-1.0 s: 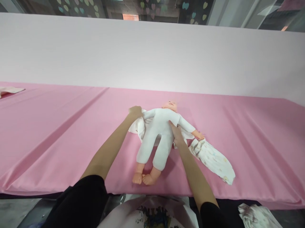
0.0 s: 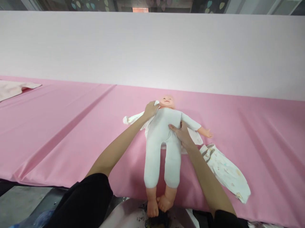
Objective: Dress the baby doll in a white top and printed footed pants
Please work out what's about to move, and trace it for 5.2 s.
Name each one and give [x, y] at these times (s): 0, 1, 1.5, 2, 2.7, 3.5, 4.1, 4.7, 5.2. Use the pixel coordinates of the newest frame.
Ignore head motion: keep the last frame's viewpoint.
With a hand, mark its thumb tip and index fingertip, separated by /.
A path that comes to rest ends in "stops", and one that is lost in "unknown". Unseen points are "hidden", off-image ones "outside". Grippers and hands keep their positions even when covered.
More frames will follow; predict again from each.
baby doll with white cloth body: [164, 135] [164, 135] [165, 137] [166, 138] [162, 134] [158, 135] stops
white long-sleeved baby top: [145, 122] [151, 117] [157, 120] [157, 120] [155, 121] [156, 124] [156, 125] [156, 122] [164, 123]
left hand: [158, 105]/[157, 108] [169, 122]/[167, 107] [173, 131]/[180, 116] [188, 121]/[189, 116] [183, 114]/[188, 106] [178, 121]/[184, 116] [179, 124]/[181, 117] [180, 108]/[179, 111] [169, 111]/[172, 103]

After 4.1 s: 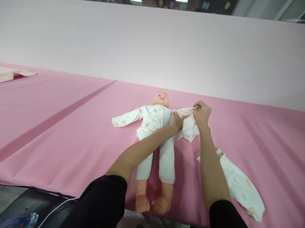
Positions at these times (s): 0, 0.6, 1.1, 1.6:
white long-sleeved baby top: [156, 120] [157, 116] [166, 118] [162, 122]
left hand: [180, 124]/[183, 116] [183, 106]/[181, 110] [171, 108]/[174, 100] [154, 113]/[154, 102]
right hand: [198, 111]/[193, 107] [178, 113]/[176, 105] [179, 119]/[176, 114] [171, 121]/[168, 118]

